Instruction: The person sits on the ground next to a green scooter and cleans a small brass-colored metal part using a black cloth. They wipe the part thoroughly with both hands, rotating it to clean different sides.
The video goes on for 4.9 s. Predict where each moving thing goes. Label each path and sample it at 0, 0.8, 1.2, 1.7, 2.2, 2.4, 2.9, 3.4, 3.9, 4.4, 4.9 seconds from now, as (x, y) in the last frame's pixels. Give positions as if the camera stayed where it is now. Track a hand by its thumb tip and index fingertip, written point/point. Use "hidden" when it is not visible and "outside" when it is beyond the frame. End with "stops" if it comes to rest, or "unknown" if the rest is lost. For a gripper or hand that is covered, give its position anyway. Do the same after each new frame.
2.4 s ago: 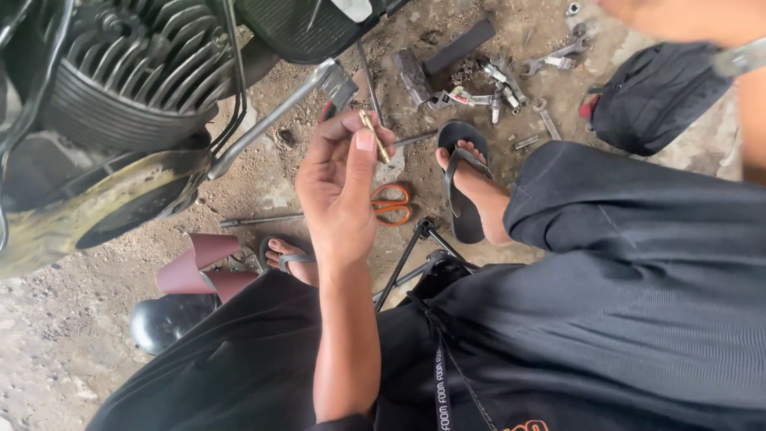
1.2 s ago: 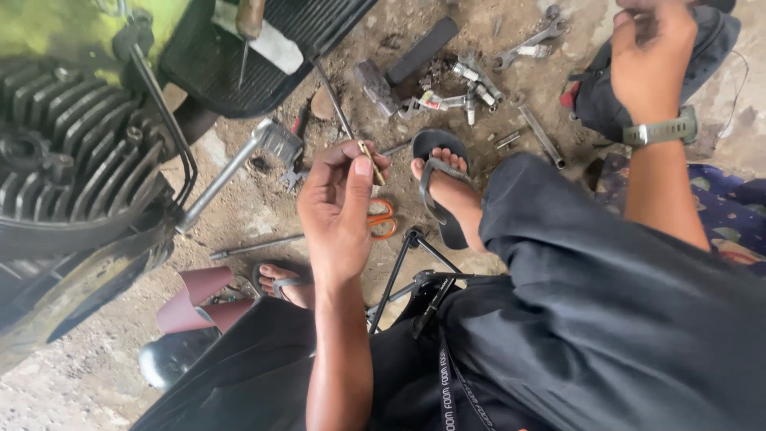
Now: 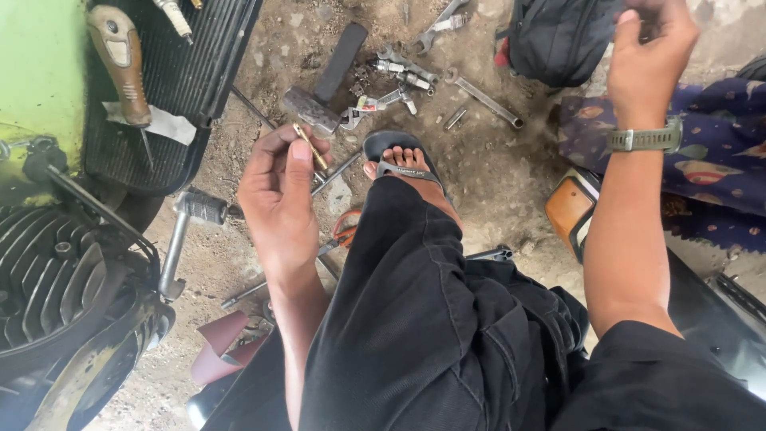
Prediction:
small brass metal tube: (311, 146) (318, 145) (327, 147) (332, 139) (344, 131) (339, 133) (340, 146) (331, 145) (334, 140) (319, 147) (304, 161)
left hand: (303, 150)/(304, 133) (311, 150)/(312, 130) (321, 151)/(322, 132) (324, 144)/(327, 125) (338, 137)/(342, 120) (333, 138)/(336, 120) (331, 153)/(334, 134) (321, 151)/(325, 131) (323, 147)/(326, 127) (309, 153)/(313, 132) (296, 167)/(299, 146)
right hand: (628, 15)/(626, 5) (626, 13)/outside outside (529, 17)/(540, 10) (535, 28)/(540, 21) (527, 8)/(541, 4) outside outside outside outside outside

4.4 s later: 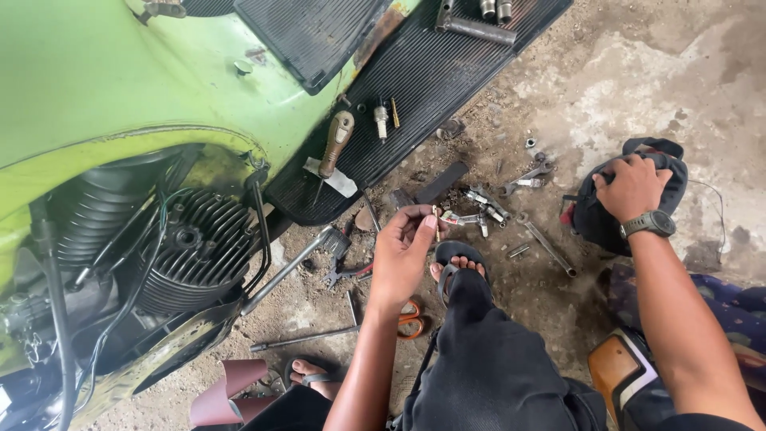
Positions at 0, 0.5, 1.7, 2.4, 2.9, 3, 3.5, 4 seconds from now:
small brass metal tube: (436, 223) (427, 227) (262, 333) (262, 327) (293, 319) (297, 318) (265, 337) (273, 338)
small dark gray abrasive cloth: hidden (621, 148) (297, 299) (317, 296) (329, 291) (327, 294) (330, 304) (337, 301)
left hand: (430, 223)/(434, 212) (422, 228)/(427, 216) (293, 329)/(290, 313) (276, 344)/(270, 295) (304, 336)/(289, 305) (308, 336)/(294, 312) (281, 351)/(261, 332) (288, 349)/(269, 340)
right hand: (598, 176)/(611, 171) (630, 148)/(638, 142) (313, 309)/(312, 282) (311, 298)/(306, 284) (325, 310)/(321, 291) (322, 313)/(320, 293) (337, 326)/(321, 289) (348, 318)/(323, 297)

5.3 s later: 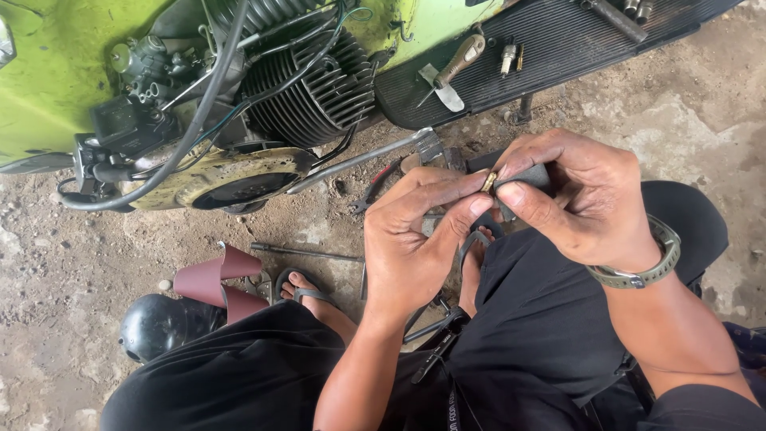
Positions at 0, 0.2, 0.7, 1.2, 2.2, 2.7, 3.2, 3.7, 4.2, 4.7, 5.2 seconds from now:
small brass metal tube: (488, 182) (491, 182) (491, 183) (490, 180) (490, 180) (489, 181) (485, 180) (485, 180) (510, 105) (365, 69) (376, 82)
small dark gray abrasive cloth: (525, 181) (527, 180) (525, 181) (525, 176) (531, 158) (533, 171) (528, 172) (513, 180) (541, 91) (478, 76) (466, 70)
left hand: (487, 207)/(483, 182) (487, 206)/(484, 182) (484, 203)/(484, 183) (481, 201)/(481, 181) (483, 202)/(483, 182) (481, 205)/(485, 181) (479, 204)/(480, 180) (480, 202)/(479, 182) (498, 132)/(495, 111) (429, 105)/(421, 31) (431, 83)/(429, 59)
right hand: (505, 198)/(509, 179) (506, 197)/(511, 177) (505, 194)/(508, 181) (502, 191)/(507, 179) (512, 173)/(519, 165) (512, 190)/(528, 167) (506, 199)/(524, 160) (504, 199)/(505, 176) (521, 110)/(522, 91) (460, 120)/(473, 56) (471, 111)/(466, 69)

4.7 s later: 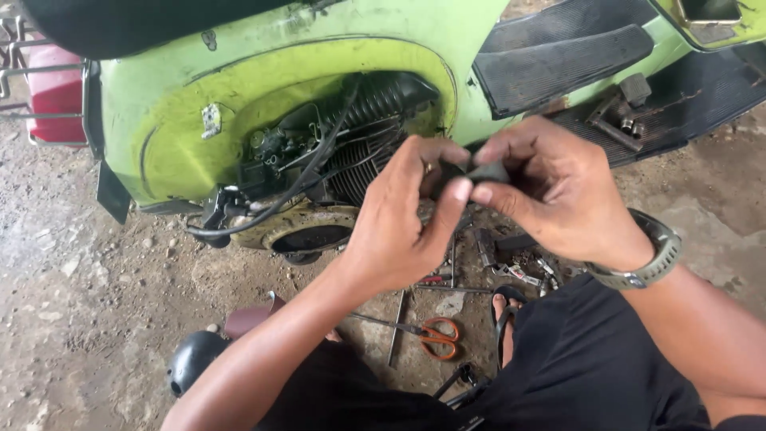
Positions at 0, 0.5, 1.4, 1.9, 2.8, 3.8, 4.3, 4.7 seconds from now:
small brass metal tube: (427, 169) (426, 173) (429, 196) (435, 195) (442, 195) hidden hidden hidden
small dark gray abrasive cloth: (486, 174) (480, 168) (498, 194) (511, 197) (494, 200) (509, 191) (483, 187) (514, 197)
left hand: (460, 187)/(457, 153) (459, 175)/(458, 162) (466, 189)/(463, 179) (471, 199)/(467, 191) (472, 200)/(467, 193) (476, 199)/(474, 191) (471, 189)/(467, 184) (476, 188)/(471, 183)
right hand: (477, 197)/(484, 163) (484, 192)/(480, 167) (490, 204)/(491, 185) (491, 219)/(501, 191) (495, 209)/(494, 187) (499, 210)/(502, 168) (491, 197)/(488, 175) (499, 201)/(497, 182)

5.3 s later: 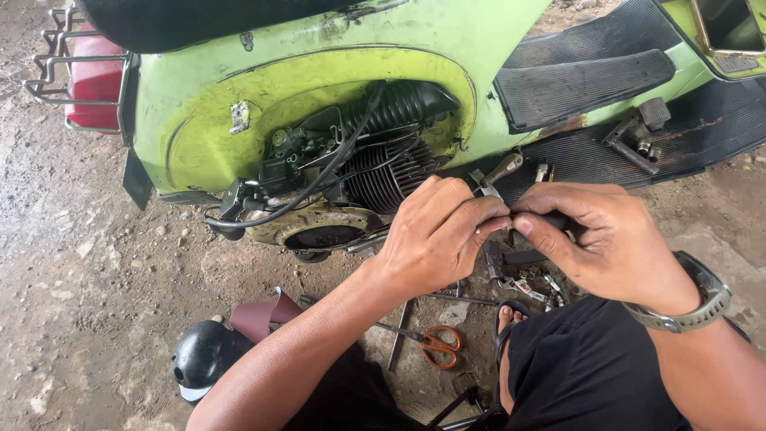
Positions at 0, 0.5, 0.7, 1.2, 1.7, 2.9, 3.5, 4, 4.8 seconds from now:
small brass metal tube: hidden (466, 211) (462, 204) (460, 201) hidden (466, 185) (499, 203) stops
small dark gray abrasive cloth: (541, 220) (519, 213) (506, 213) (516, 219) (534, 211) (552, 193) (549, 203) stops
left hand: (506, 214)/(501, 206) (486, 210)/(488, 197) (483, 209)/(484, 198) (485, 211)/(486, 207) (493, 214)/(493, 206) (467, 194)/(495, 155) (497, 229)/(496, 200) (495, 227)/(493, 203) (493, 226)/(492, 211)
right hand: (524, 226)/(522, 219) (502, 240)/(513, 192) (508, 228)/(507, 194) (514, 231)/(512, 205) (512, 227)/(518, 207) (535, 207)/(534, 200) (520, 212)/(525, 198) (520, 211)/(523, 200) (515, 215)/(525, 203)

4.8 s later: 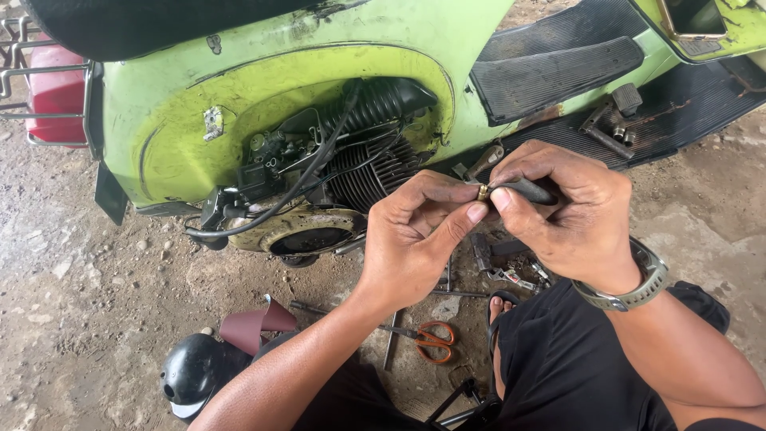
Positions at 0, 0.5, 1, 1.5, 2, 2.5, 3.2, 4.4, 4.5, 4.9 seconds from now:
small brass metal tube: (482, 193) (485, 191) (489, 193) (484, 189) (477, 181) (474, 182) (474, 189) (422, 211) (422, 229) (416, 223)
small dark gray abrasive cloth: (528, 190) (530, 187) (534, 192) (525, 195) (546, 149) (522, 182) (514, 196) stops
left hand: (475, 215)/(473, 199) (476, 215)/(476, 194) (476, 212)/(480, 190) (469, 207)/(473, 186) (470, 206)/(474, 186) (467, 210)/(466, 186) (468, 212)/(469, 187) (481, 211)/(475, 182) (476, 209)/(475, 179) (484, 217)/(471, 197)
right hand: (496, 202)/(505, 189) (500, 199)/(505, 192) (503, 201)/(512, 198) (495, 197)/(509, 191) (542, 157)/(540, 167) (501, 195)/(506, 170) (490, 207)/(505, 185) (496, 201)/(498, 184) (494, 200)/(499, 181) (493, 212)/(504, 191)

